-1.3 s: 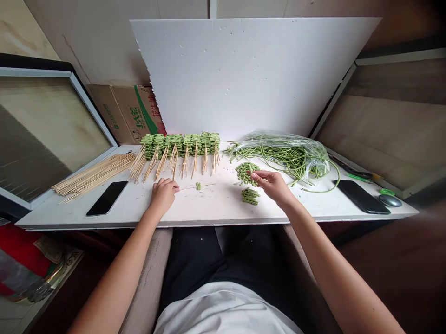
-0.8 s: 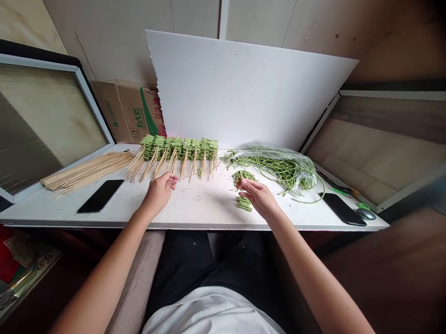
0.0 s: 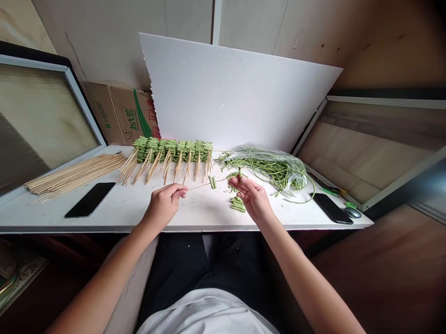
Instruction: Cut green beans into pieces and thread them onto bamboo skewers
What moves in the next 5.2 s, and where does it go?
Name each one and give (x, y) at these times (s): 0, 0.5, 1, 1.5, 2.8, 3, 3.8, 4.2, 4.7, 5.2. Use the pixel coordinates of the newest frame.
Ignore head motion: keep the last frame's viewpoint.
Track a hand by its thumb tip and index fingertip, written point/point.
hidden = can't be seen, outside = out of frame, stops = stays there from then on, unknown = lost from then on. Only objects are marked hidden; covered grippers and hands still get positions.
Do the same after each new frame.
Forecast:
bamboo skewer with green bean pieces: (208, 184) (207, 185) (206, 186) (204, 187) (210, 194) (210, 195) (209, 195) (199, 184) stops
cut green bean piece: (239, 173) (237, 174) (237, 175) (235, 178) (230, 190) (226, 191) (223, 190) (210, 178) (210, 179) (212, 181)
left hand: (181, 189)/(187, 191) (182, 190)/(187, 192) (179, 191)/(186, 192) (174, 193)/(185, 193) (185, 199)/(192, 204) (187, 200)/(193, 205) (184, 198)/(190, 203) (182, 194)/(184, 196) stops
right hand: (242, 177)/(236, 178) (240, 179)/(235, 180) (239, 180)/(235, 180) (237, 182)/(235, 183) (229, 188)/(230, 193) (226, 191)/(227, 195) (220, 192)/(221, 196) (232, 201)/(235, 202) (241, 203)/(243, 203) (243, 200)/(242, 201)

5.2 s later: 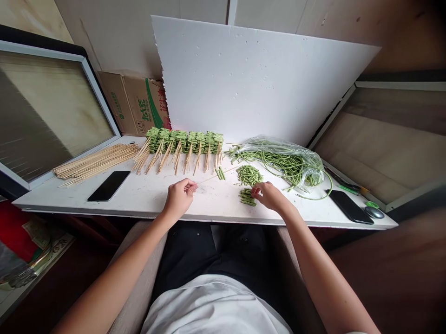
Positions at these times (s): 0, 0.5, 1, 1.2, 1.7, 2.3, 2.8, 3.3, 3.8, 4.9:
bamboo skewer with green bean pieces: (213, 177) (217, 176) (220, 179) (220, 179) (220, 179) (219, 181) (219, 181) (219, 182) (222, 185) (218, 180)
cut green bean piece: (254, 193) (253, 178) (252, 168) (252, 168) (252, 169) (250, 172) (250, 173) (248, 178) (237, 182) (230, 177)
right hand: (254, 194)/(252, 195) (251, 177)/(252, 177) (255, 172)/(253, 171) (254, 172)/(252, 171) (254, 171)/(251, 172) (250, 175)/(249, 175) (250, 173)/(248, 174) (248, 176)/(248, 176) (236, 183)/(237, 185) (253, 191)/(249, 189)

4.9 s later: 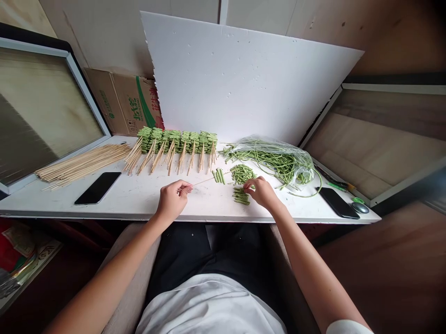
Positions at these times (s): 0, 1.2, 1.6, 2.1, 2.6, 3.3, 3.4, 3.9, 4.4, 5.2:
cut green bean piece: (245, 189) (247, 172) (246, 172) (244, 173) (242, 172) (241, 177) (240, 178) (229, 181) (231, 182) (226, 180)
right hand: (247, 189)/(242, 188) (249, 170)/(242, 172) (248, 171)/(243, 172) (245, 173)/(241, 173) (244, 172)/(242, 174) (240, 175)/(240, 177) (239, 175)/(239, 177) (229, 181)/(230, 184) (233, 181)/(232, 181) (243, 184)/(245, 184)

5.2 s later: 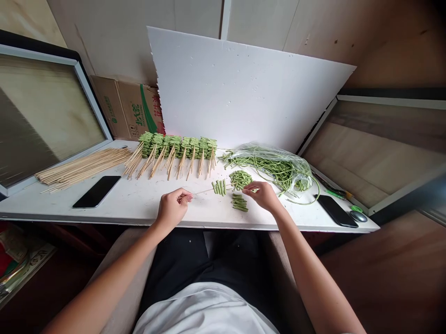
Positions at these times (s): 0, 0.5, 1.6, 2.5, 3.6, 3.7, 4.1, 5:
cut green bean piece: (244, 191) (243, 179) (242, 180) (242, 181) (232, 185) (232, 185) (225, 180) (225, 180)
right hand: (241, 191)/(243, 191) (247, 177)/(242, 179) (244, 178)/(241, 181) (243, 179)/(242, 181) (232, 186)/(232, 186) (230, 187)/(232, 185) (240, 191)/(237, 192) (241, 181)/(241, 180)

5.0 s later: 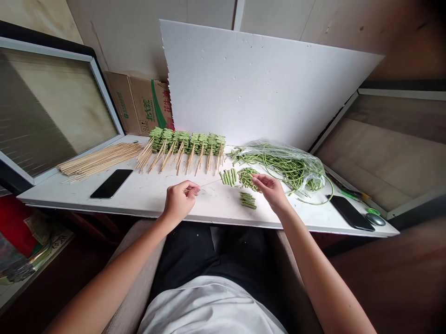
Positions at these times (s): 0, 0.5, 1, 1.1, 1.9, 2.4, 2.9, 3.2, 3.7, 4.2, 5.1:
cut green bean piece: (254, 178) (252, 177) (250, 179) (250, 179) (249, 180) (247, 180) (248, 181) (247, 182) (242, 183) (237, 177) (234, 177)
right hand: (252, 178)/(250, 178) (255, 175)/(251, 177) (253, 176)/(250, 180) (253, 176)/(250, 180) (251, 177)/(249, 180) (249, 179)/(247, 180) (248, 179)/(246, 181) (248, 179)/(247, 182) (244, 181)/(242, 183) (249, 179)/(242, 185) (247, 182)/(246, 183)

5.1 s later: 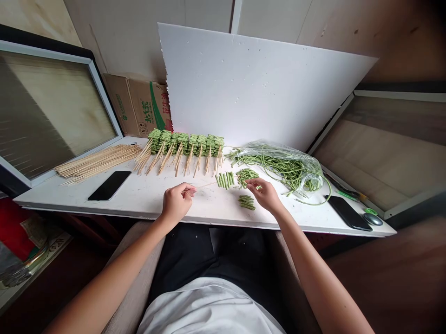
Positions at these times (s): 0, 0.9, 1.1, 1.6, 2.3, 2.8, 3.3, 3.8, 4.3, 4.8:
cut green bean piece: (248, 184) (245, 180) (245, 180) (244, 183) (245, 181) (244, 183) (242, 185) (240, 186) (235, 178) (236, 180)
right hand: (246, 183)/(244, 184) (247, 180)/(242, 184) (248, 179)/(242, 184) (245, 181)/(241, 184) (246, 180)/(244, 182) (244, 181)/(243, 182) (243, 182)/(242, 184) (242, 183)/(242, 186) (245, 187)/(245, 187) (246, 193)/(245, 193)

